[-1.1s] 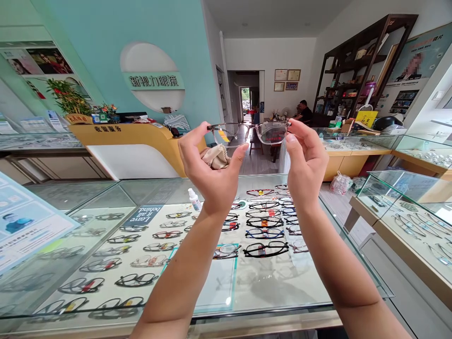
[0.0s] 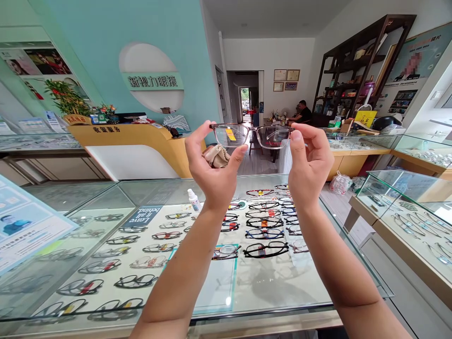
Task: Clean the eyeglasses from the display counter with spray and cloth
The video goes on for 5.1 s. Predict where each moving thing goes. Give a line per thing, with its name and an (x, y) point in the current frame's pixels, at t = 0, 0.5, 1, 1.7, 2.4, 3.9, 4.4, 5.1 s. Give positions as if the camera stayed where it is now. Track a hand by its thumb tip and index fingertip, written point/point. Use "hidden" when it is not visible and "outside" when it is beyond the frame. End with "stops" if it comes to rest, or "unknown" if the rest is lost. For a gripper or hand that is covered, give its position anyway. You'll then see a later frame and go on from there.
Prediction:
clear pink-framed eyeglasses: (252, 137) (253, 137) (254, 138) (255, 138) (254, 139) (258, 135) (209, 216) (220, 217)
beige cleaning cloth: (217, 156) (218, 158) (219, 157) (221, 157) (221, 159) (243, 179) (194, 194) hidden
left hand: (247, 146)/(211, 122) (248, 148)/(210, 121) (249, 147)/(212, 123) (250, 152)/(215, 122) (249, 152)/(211, 126) (242, 136)/(253, 157) (205, 188)/(199, 200) (218, 225)/(219, 224)
right hand: (298, 138)/(290, 125) (296, 134)/(290, 129) (294, 133)/(287, 130) (294, 131)/(290, 135) (294, 131)/(290, 139) (260, 158)/(258, 159) (217, 221)/(219, 222) (214, 245)/(223, 241)

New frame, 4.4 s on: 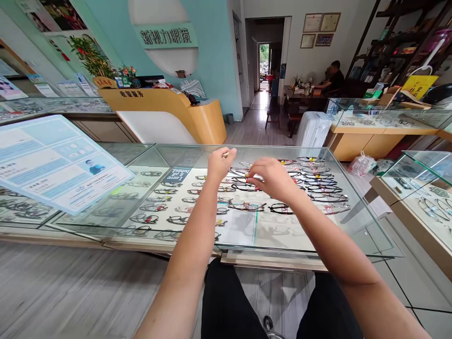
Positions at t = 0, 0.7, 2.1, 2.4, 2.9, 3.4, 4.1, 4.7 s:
clear pink-framed eyeglasses: (242, 173) (248, 177) (254, 166) stops
dark-framed eyeglasses with red tag: hidden hidden (247, 175) (244, 150) (286, 147) (284, 157) (290, 160) (295, 160)
beige cleaning cloth: (226, 154) hidden hidden (231, 158) (273, 154) (272, 161) (276, 163) (276, 164)
left hand: (235, 150)/(230, 160) (245, 184)/(245, 184) (251, 176)/(248, 175) (246, 152)/(241, 153) (291, 147)/(280, 150) (288, 156)/(281, 159) (295, 161)/(286, 164) (295, 163)/(286, 166)
right hand: (249, 178)/(250, 180) (242, 199)/(249, 198) (261, 171)/(254, 169) (276, 158)/(269, 157) (298, 162)/(295, 160) (288, 167)/(288, 164) (295, 159)/(293, 165) (310, 152)/(316, 146)

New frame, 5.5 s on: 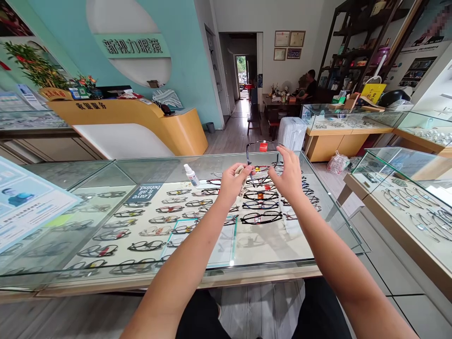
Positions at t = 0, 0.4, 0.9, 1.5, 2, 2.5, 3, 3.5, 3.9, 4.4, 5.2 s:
dark-framed eyeglasses with red tag: (260, 158) (247, 154) (261, 160) (270, 158) (272, 156) (273, 155) (275, 155) (269, 160) (257, 167) (259, 167) (271, 159)
beige cleaning cloth: (238, 170) (232, 169) (230, 173) (228, 177) (204, 175) (213, 174) (231, 182) (232, 183) (233, 185) (237, 185) hidden
small white spray bottle: (191, 176) (191, 176) (191, 176) (191, 176) (188, 171) (205, 155) (229, 162) (227, 163) (232, 168) (239, 172) (179, 158)
left hand: (254, 165)/(250, 169) (245, 160)/(242, 164) (255, 167)/(252, 169) (223, 153)/(218, 153) (197, 161)/(193, 165) (214, 153)/(210, 154) (233, 153)/(234, 162) (237, 168)/(235, 166) (229, 153)/(239, 174) (242, 163)/(243, 178) (187, 155)/(184, 160)
right hand: (272, 167)/(274, 149) (272, 170)/(271, 155) (252, 180)/(252, 167) (257, 172)/(255, 167) (262, 169)/(259, 164) (264, 166)/(261, 162) (264, 165)/(261, 160) (260, 167)/(255, 163) (254, 178)/(246, 176) (257, 174)/(248, 171) (271, 161)/(262, 159)

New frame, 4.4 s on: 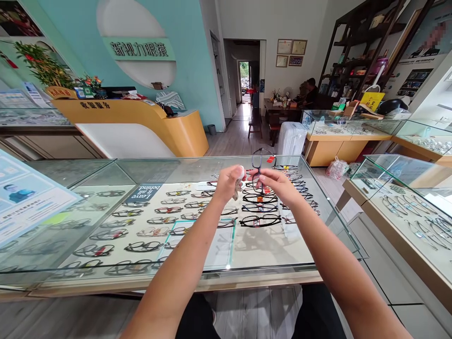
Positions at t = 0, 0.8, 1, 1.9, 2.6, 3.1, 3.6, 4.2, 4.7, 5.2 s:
dark-framed eyeglasses with red tag: (260, 170) (272, 163) (272, 162) (267, 165) (266, 166) (258, 172) (260, 170) (279, 160) (273, 163) (269, 165)
beige cleaning cloth: (237, 187) hidden hidden (207, 172) (245, 177) (243, 180) (242, 183) (252, 175) (253, 173) (256, 181)
small white spray bottle: (240, 174) (181, 160) (184, 167) (189, 175) stops
left hand: (244, 166)/(244, 180) (189, 157)/(186, 162) (194, 169)/(190, 170) (202, 156)/(201, 157) (241, 162)/(242, 165) unknown
right hand: (258, 177)/(249, 174) (271, 165)/(263, 162) (272, 165)/(263, 162) (268, 168)/(258, 167) (267, 168)/(258, 167) (257, 178)/(248, 176) (257, 176)/(250, 174) (278, 160)/(272, 158) (268, 165)/(264, 163) (262, 169)/(257, 168)

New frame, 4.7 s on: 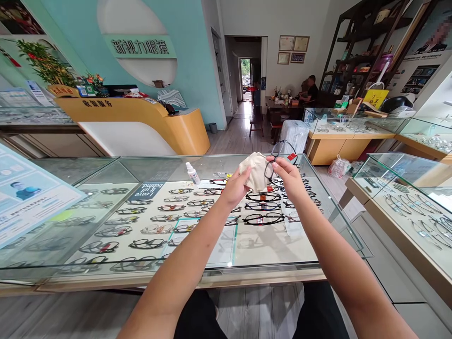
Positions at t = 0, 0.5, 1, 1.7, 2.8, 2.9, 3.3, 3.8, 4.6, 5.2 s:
dark-framed eyeglasses with red tag: (277, 161) (273, 163) (265, 164) (264, 164) (267, 165) (266, 165) (269, 165) (268, 166) (269, 166) (285, 156)
beige cleaning cloth: (256, 171) (260, 179) (261, 185) (261, 187) (263, 186) (261, 185) (262, 187) (260, 184) (261, 186) (232, 162)
left hand: (253, 166)/(255, 161) (259, 171)/(261, 171) (267, 178)/(263, 170) (263, 175)/(268, 173) (272, 183)/(271, 179) (271, 180)/(268, 177) (269, 181)/(269, 183) (266, 176)/(267, 179) (268, 181)/(269, 181) (238, 160)/(240, 159)
right hand: (272, 163)/(267, 161) (265, 167)/(261, 166) (264, 170)/(256, 172) (265, 169)/(255, 169) (269, 165)/(257, 169) (266, 166)/(253, 168) (268, 165)/(256, 170) (268, 166)/(253, 168) (267, 166)/(256, 172) (290, 155)/(279, 156)

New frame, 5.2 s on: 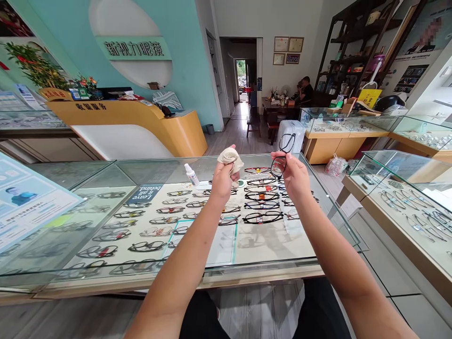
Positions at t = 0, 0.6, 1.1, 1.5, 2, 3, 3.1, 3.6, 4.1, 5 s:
dark-framed eyeglasses with red tag: (282, 155) (263, 163) (261, 174) (253, 163) (251, 165) (253, 94) (253, 94) (252, 96) (255, 101) (256, 103)
beige cleaning cloth: (231, 162) (239, 172) (244, 178) (232, 172) (233, 174) (203, 118) (202, 118) (204, 119) (210, 122) (213, 122)
left hand: (237, 160)/(238, 159) (253, 168)/(245, 155) (261, 179)/(252, 157) (250, 166)/(232, 152) (248, 167)/(230, 157) (239, 105)/(214, 86) (237, 107)/(216, 89) (234, 110)/(214, 95) (238, 110)/(222, 100) (239, 113)/(226, 102)
right hand: (287, 154)/(277, 155) (271, 163)/(264, 176) (265, 169)/(264, 184) (267, 171)/(272, 160) (265, 174)/(272, 161) (282, 110)/(293, 78) (283, 110)/(292, 81) (282, 112)/(286, 82) (277, 113)/(286, 88) (277, 114)/(283, 89)

